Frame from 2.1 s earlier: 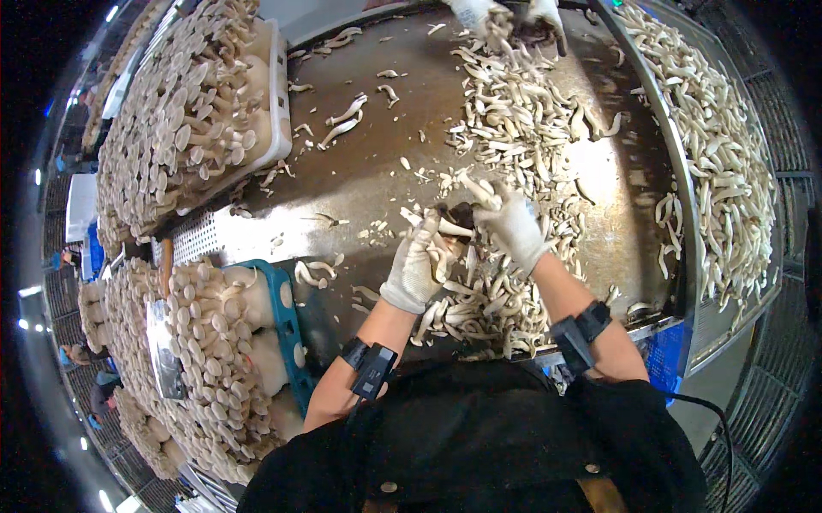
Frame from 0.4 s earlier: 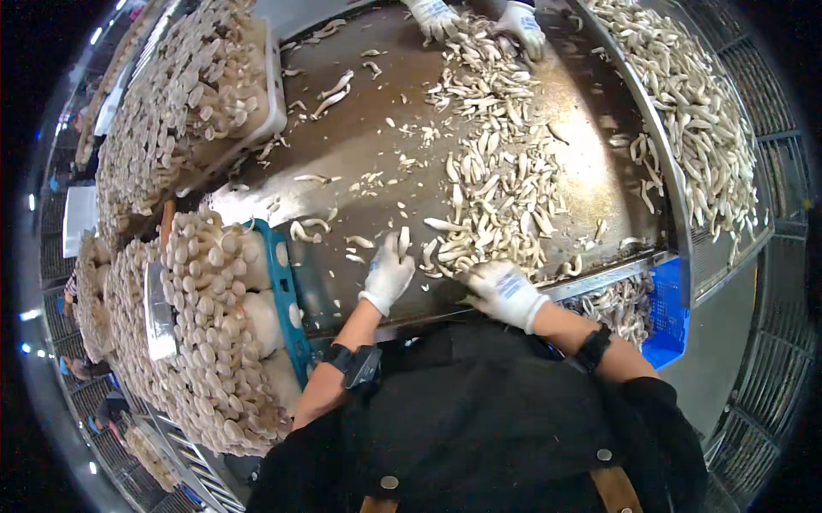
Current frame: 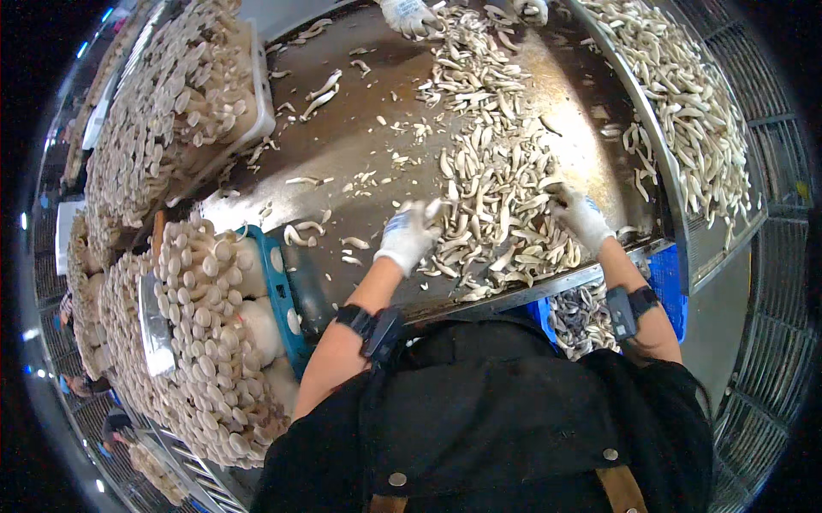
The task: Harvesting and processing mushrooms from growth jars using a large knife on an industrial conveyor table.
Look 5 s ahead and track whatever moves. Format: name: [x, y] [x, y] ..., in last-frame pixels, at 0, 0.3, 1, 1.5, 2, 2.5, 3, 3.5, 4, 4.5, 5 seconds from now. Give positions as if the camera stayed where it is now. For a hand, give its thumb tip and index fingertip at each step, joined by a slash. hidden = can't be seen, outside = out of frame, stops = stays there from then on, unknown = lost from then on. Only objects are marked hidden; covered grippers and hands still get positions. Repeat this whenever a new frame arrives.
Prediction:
pile of loose mushroom stems: [498, 212] [505, 206] [501, 209] [499, 212] [509, 222] [495, 213] [487, 187] [485, 179] [500, 186] stops
left hand: [435, 227]/[425, 216] [484, 281]/[483, 253] [497, 270]/[480, 265] [446, 220]/[439, 221] [306, 227]/[282, 226] [343, 197]/[317, 187] [410, 225]/[398, 204] [410, 238]/[404, 230] [424, 266]/[430, 237] [479, 261]/[478, 249] [441, 209]/[432, 198]
right hand: [550, 208]/[551, 198] [486, 274]/[483, 252] [524, 243]/[526, 230] [502, 226]/[512, 220] [658, 183]/[663, 172] [544, 194]/[553, 169] [448, 242]/[445, 222] [445, 196]/[448, 186] [424, 247]/[418, 237] [480, 268]/[477, 264] [608, 130]/[604, 127]

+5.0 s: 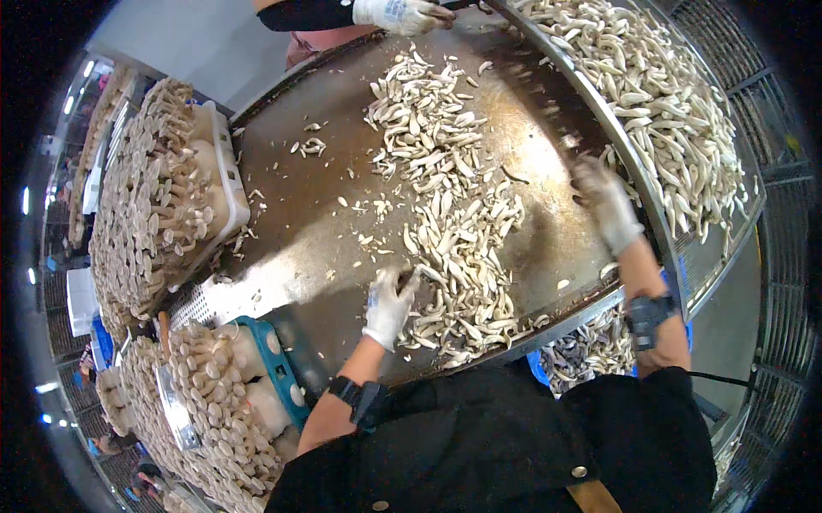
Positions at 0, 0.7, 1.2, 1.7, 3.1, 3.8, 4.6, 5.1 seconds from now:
pile of loose mushroom stems: [462, 269] [454, 228] [450, 214] [412, 78] stops
small bunch of thick mushroom stems: [628, 178] [628, 178] [628, 178] [628, 178] [628, 178] [628, 178] [596, 133] [537, 150]
left hand: [417, 281]/[408, 269] [430, 227]/[427, 215] [431, 135]/[413, 120] [420, 210]/[412, 208] [455, 364]/[466, 355] [446, 374]/[428, 361] [556, 271]/[559, 263] [514, 164]/[508, 115]
right hand: [584, 166]/[582, 159] [463, 194]/[471, 190] [475, 181]/[468, 162] [594, 294]/[598, 283] [526, 354]/[536, 323] [607, 270]/[630, 255] [591, 142]/[604, 127] [589, 132]/[605, 120]

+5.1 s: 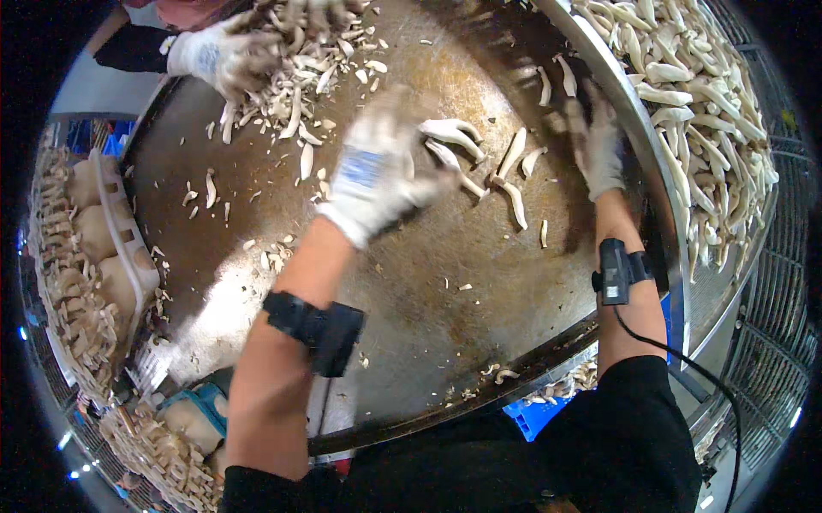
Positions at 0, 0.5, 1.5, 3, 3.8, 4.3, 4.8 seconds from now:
small bunch of thick mushroom stems: [482, 156] [403, 269] [298, 334] hidden hidden hidden hidden
left hand: [445, 174]/[429, 96] [386, 287]/[381, 256] [290, 317]/[290, 311] [316, 367]/[312, 338] [286, 241]/[222, 238] [237, 409]/[203, 350] outside
right hand: [564, 103]/[587, 84] [479, 169]/[485, 144] [406, 279]/[407, 252] [470, 288]/[479, 257] [335, 339]/[313, 291] [317, 201]/[318, 187] [208, 432]/[175, 417]

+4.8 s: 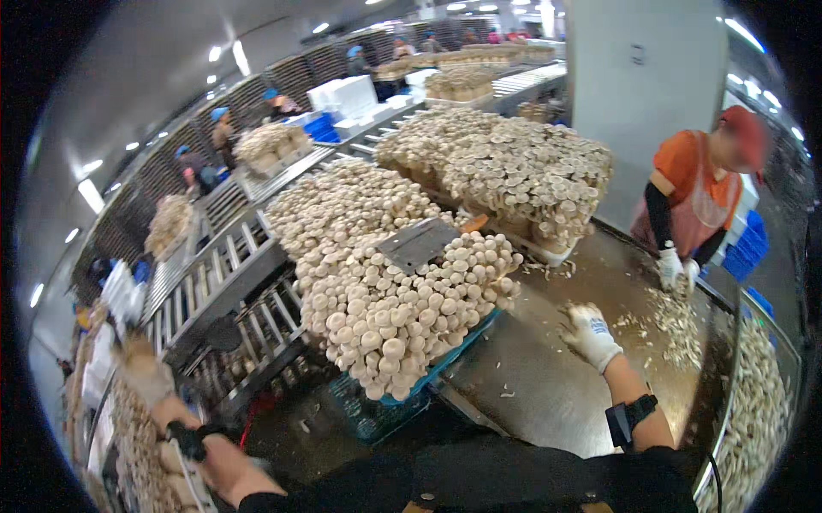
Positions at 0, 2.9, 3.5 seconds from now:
steel cleaver with wooden handle: [424, 242] [706, 407] [765, 429]
teal crate of mushroom growth jars: [405, 308] [467, 350] [536, 371]
left hand: [121, 351]/[133, 341] [391, 375]/[396, 366] [483, 344]/[482, 336]
right hand: [561, 328]/[567, 303] [683, 430]/[690, 424] [722, 440]/[743, 412]

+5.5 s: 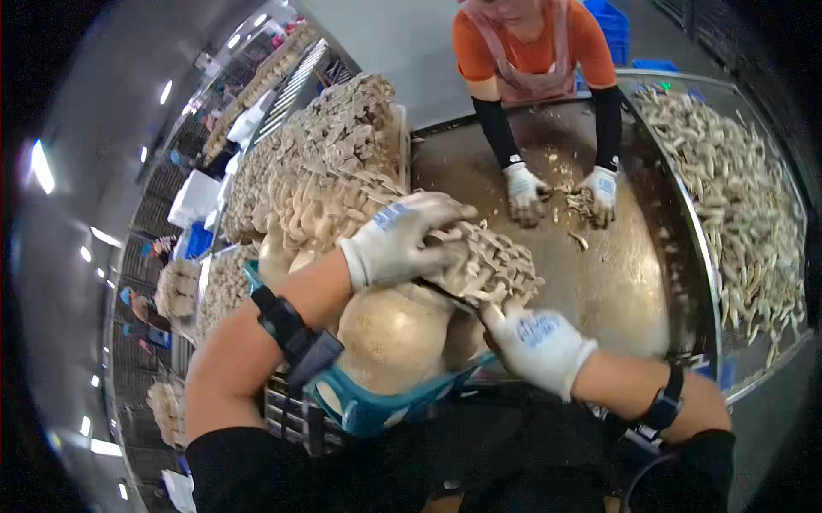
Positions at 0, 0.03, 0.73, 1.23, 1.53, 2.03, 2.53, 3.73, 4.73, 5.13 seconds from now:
steel cleaver with wooden handle: [450, 295] [450, 290] [483, 298] [480, 287] [487, 287] [489, 280] hidden [314, 227] [337, 226] [356, 242]
mushroom cluster with white base: [443, 250] [447, 248] [467, 245] [464, 218] [491, 215] [507, 201] [588, 234] [577, 205] stops
beige capped mushroom cluster: hidden hidden hidden hidden hidden hidden hidden [264, 238] [353, 202] [371, 207]
left hand: [458, 257]/[470, 213] [464, 250]/[474, 209] [506, 197]/[493, 186] [515, 154]/[491, 151] [556, 163]/[534, 153] [558, 147]/[540, 137] [627, 222]/[630, 175] [224, 216]/[219, 193] [355, 170]/[352, 127] [352, 174]/[361, 156]
right hand: [501, 340]/[493, 316] [505, 336]/[497, 313] [543, 352]/[548, 332] [537, 318]/[537, 303] [543, 323]/[539, 309] [524, 311]/[521, 302] [532, 310]/[533, 303] [383, 270]/[366, 246] [382, 238]/[373, 228] [400, 269]/[404, 262]

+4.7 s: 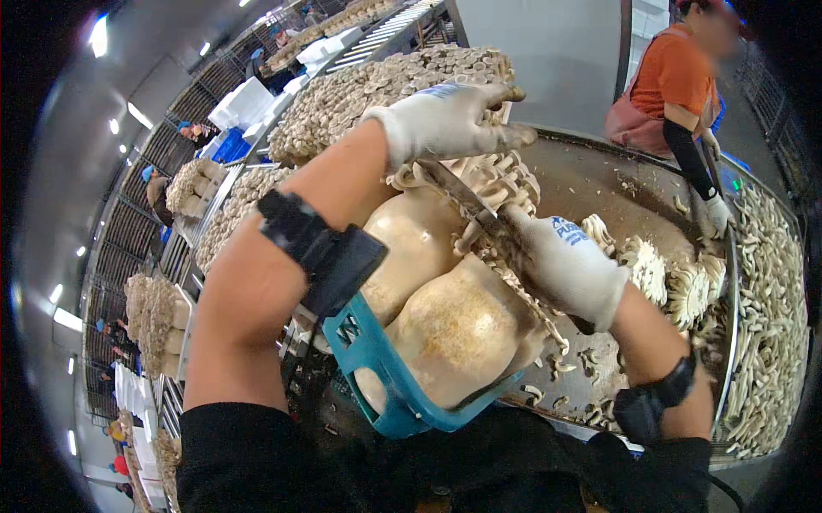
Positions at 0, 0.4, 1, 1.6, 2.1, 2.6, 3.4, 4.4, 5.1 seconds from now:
steel cleaver with wooden handle: [465, 201] [464, 224] hidden hidden [497, 258] [524, 273] hidden [399, 148] [437, 163]
teal crate of mushroom growth jars: [424, 295] [424, 295] [424, 295] [414, 283] [405, 281] [405, 291] [422, 302] [434, 302] [411, 306]
beige capped mushroom cluster: [488, 180] [495, 192] [531, 192] [589, 254] [589, 254] [589, 254] hidden hidden hidden
long-stemmed mushroom cluster: hidden [412, 131] [412, 131] [412, 131] [412, 131] [412, 131] [412, 131] [429, 138] [581, 200]
left hand: [522, 150]/[522, 97] [496, 147]/[504, 130] [541, 146]/[540, 116] [408, 289]/[416, 218] [402, 294]/[409, 229] [396, 275]/[398, 222] [332, 216]/[319, 206] [342, 207]/[325, 196] [324, 213]/[315, 197]
right hand: [517, 240]/[507, 223] [505, 276]/[507, 267] [500, 272]/[504, 275] [535, 297]/[536, 293] [530, 290]/[530, 282] [539, 293]/[541, 281] [396, 202]/[393, 181] [455, 191]/[451, 166] [491, 218]/[490, 200]

